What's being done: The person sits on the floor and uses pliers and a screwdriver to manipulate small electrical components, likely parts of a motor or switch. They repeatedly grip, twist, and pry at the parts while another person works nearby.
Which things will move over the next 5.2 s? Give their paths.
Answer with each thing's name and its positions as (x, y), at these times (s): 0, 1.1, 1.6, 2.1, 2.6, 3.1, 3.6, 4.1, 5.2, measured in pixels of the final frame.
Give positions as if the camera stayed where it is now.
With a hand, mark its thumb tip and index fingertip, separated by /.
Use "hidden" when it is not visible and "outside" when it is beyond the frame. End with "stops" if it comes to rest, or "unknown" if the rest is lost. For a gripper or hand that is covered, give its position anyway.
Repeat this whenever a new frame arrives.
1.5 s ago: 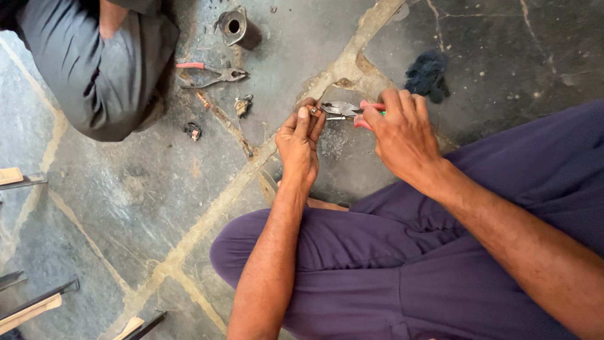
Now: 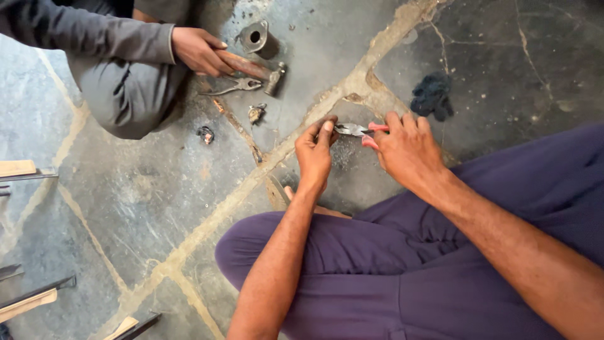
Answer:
red-handled combination pliers: (362, 131) (358, 122) (360, 121) (362, 123) (366, 126) (362, 120) (361, 120) (361, 121) (365, 106)
small copper and metal electrical component: (334, 127) (327, 117) (333, 119) (336, 121) (338, 123) (330, 114) (332, 115) (334, 119) (323, 115)
left hand: (329, 123)/(334, 117) (314, 114)/(327, 105) (327, 118)/(334, 107) (331, 121)/(337, 112) (332, 121)/(338, 113) (318, 116)/(326, 105) (322, 118)/(332, 107) (327, 117)/(334, 108) (311, 111)/(325, 109)
right hand: (366, 145)/(376, 133) (365, 137)/(373, 117) (367, 135)/(382, 119) (373, 136)/(390, 128) (370, 140)/(381, 126) (371, 136)/(384, 123) (368, 135)/(385, 120) (370, 134)/(386, 121) (373, 124)/(380, 113)

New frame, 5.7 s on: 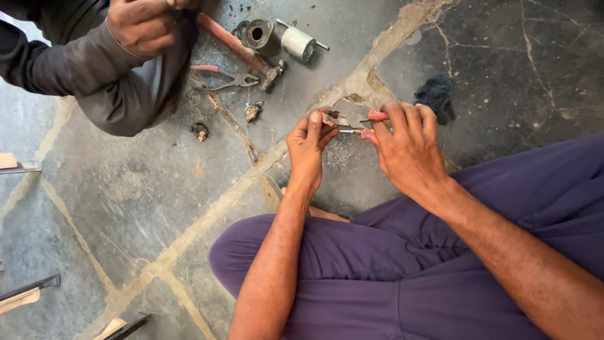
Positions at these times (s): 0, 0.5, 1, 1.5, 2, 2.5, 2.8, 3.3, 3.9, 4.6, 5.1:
right hand: (365, 137)/(373, 117) (362, 141)/(374, 116) (362, 144)/(373, 123) (365, 140)/(368, 121) (368, 140)/(367, 115) (370, 134)/(370, 113) (363, 136)/(371, 117) (362, 136)/(371, 108) (368, 134)/(374, 115) (371, 135)/(363, 96) (375, 132)/(359, 98)

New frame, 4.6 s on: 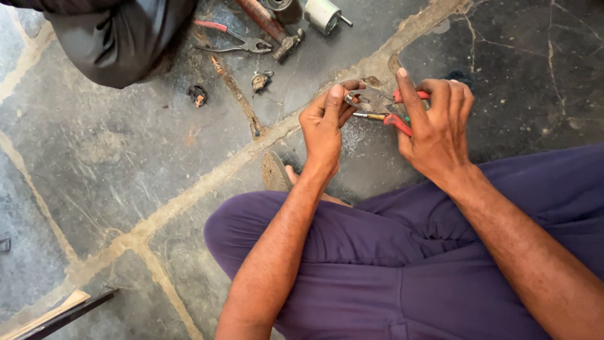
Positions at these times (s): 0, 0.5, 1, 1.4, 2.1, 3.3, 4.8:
red-handled combination pliers: (385, 106) (380, 107) (383, 107) (397, 97) (399, 88) (393, 92) (395, 107)
small copper and metal electrical component: (351, 97) (348, 101) (350, 101) (356, 91) (345, 82) (349, 84) (359, 99)
left hand: (336, 88)/(355, 86) (337, 88)/(356, 87) (341, 91)/(359, 90) (349, 95)/(352, 83) (341, 89)/(344, 73) (339, 87)/(342, 76) (354, 105)/(354, 92)
right hand: (396, 117)/(401, 73) (401, 115)/(398, 73) (400, 116)/(393, 81) (397, 111)/(415, 93) (401, 112)/(405, 99) (402, 112)/(409, 87) (401, 121)/(414, 108)

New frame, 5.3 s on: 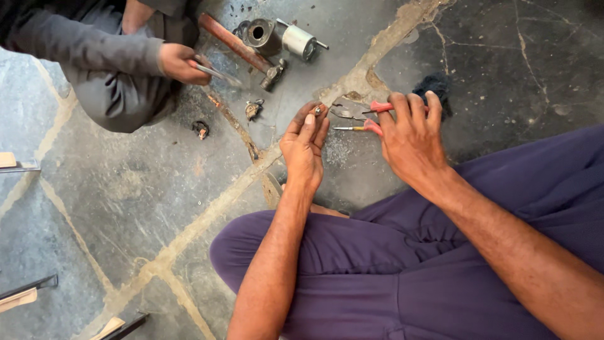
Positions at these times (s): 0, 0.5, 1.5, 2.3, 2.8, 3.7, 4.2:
red-handled combination pliers: (361, 113) (358, 118) (364, 122) (362, 124) (357, 119) (365, 143) (362, 136)
small copper and metal electrical component: (317, 110) (327, 111) (334, 112) (316, 107) (319, 113) (310, 119) (309, 118)
left hand: (310, 117)/(312, 105) (317, 117)/(320, 105) (329, 120)/(330, 109) (322, 118)/(312, 102) (322, 118)/(319, 107) (320, 113)/(317, 108) (318, 122)/(317, 112)
right hand: (371, 127)/(379, 107) (366, 131)/(377, 112) (369, 139)/(383, 126) (365, 140)/(371, 127) (369, 139)/(369, 125) (356, 138)/(362, 120) (359, 142)/(360, 122)

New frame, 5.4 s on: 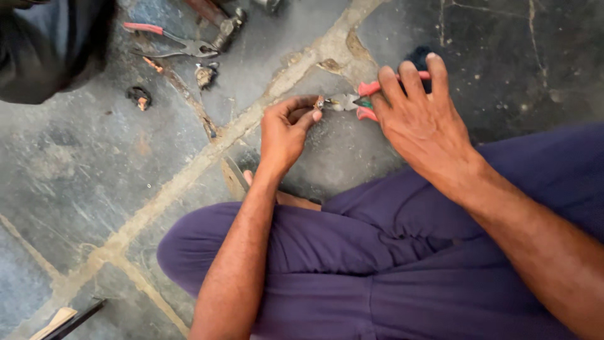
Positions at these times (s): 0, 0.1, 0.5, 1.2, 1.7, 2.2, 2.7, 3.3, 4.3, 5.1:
small copper and metal electrical component: (320, 103) (322, 103) (321, 99) (322, 107) (318, 97) (319, 96) (319, 96) (318, 96) (318, 90) (318, 96)
right hand: (378, 113)/(386, 90) (374, 115)/(384, 90) (371, 118)/(383, 86) (374, 121)/(400, 114) (379, 110)/(392, 89) (384, 108)/(397, 92) (384, 107)/(399, 98) (373, 112)/(393, 99) (377, 107)/(397, 83) (374, 110)/(394, 99)

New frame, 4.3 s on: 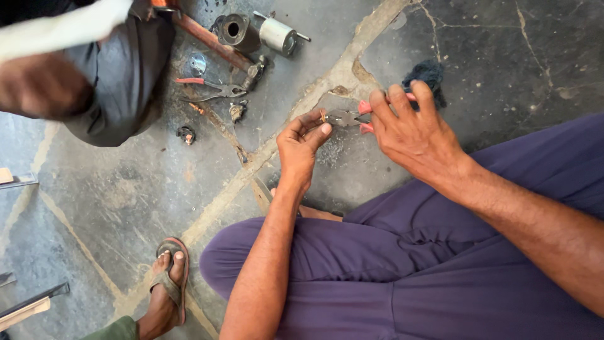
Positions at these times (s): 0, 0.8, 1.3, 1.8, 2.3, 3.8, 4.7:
red-handled combination pliers: (355, 118) (354, 121) (349, 122) (358, 129) (360, 141) (357, 145) (356, 147)
small copper and metal electrical component: (324, 116) (324, 121) (315, 119) (330, 130) (331, 131) (335, 138) (335, 139)
left hand: (327, 129)/(321, 113) (325, 130)/(322, 114) (317, 127)/(316, 111) (332, 138)/(330, 121) (330, 137)/(332, 124) (330, 145)/(338, 130) (334, 145)/(334, 131)
right hand: (372, 127)/(388, 104) (372, 129)/(389, 118) (364, 132)/(377, 112) (368, 149)/(385, 146) (369, 158)/(391, 159) (367, 163)/(387, 160) (365, 165)/(383, 162)

